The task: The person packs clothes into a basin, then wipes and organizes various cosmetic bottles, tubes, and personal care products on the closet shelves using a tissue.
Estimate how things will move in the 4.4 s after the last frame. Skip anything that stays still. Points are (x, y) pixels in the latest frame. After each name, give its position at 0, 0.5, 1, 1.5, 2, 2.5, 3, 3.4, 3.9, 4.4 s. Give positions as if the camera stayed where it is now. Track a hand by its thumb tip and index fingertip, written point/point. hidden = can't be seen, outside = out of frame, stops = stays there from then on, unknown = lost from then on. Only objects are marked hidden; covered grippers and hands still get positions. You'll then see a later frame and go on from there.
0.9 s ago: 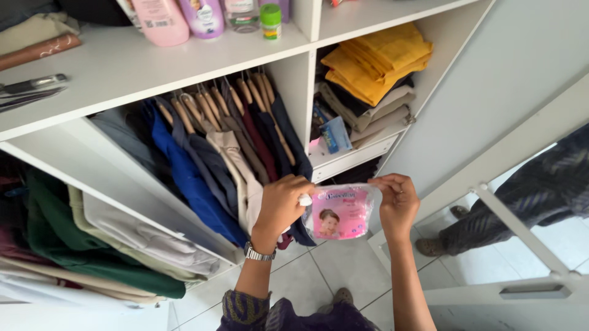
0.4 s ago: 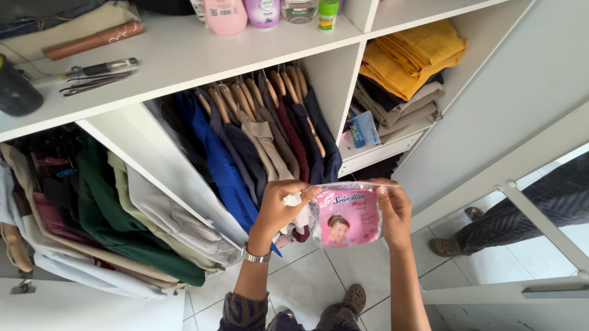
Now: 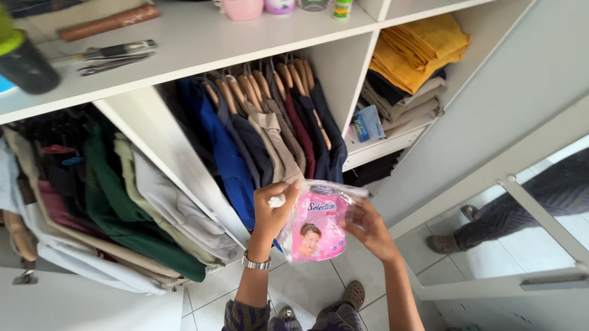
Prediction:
pink plastic pack of cotton pads: (318, 223) (307, 201) (299, 236) (288, 244) (284, 220) (304, 195) (337, 180) (388, 165) (353, 110) (325, 107)
crumpled white tissue: (276, 200) (260, 217) (248, 217) (252, 211) (265, 242) (260, 203) (300, 177) (377, 160) (371, 146) (368, 157)
left hand: (299, 187)/(286, 202) (285, 211)/(284, 205) (274, 215)/(279, 204) (269, 215)/(269, 218) (259, 202)/(271, 205) (284, 202)/(280, 189) (319, 177)/(316, 175) (389, 157)/(388, 146) (374, 131)/(360, 120) (367, 145)/(369, 139)
right hand: (346, 223)/(347, 202) (331, 198)/(333, 178) (327, 218)/(320, 213) (326, 252)/(301, 234) (297, 245)/(298, 219) (320, 206)/(324, 184) (349, 195)/(352, 180) (378, 185)/(377, 166) (355, 124)/(357, 117) (324, 122)/(330, 112)

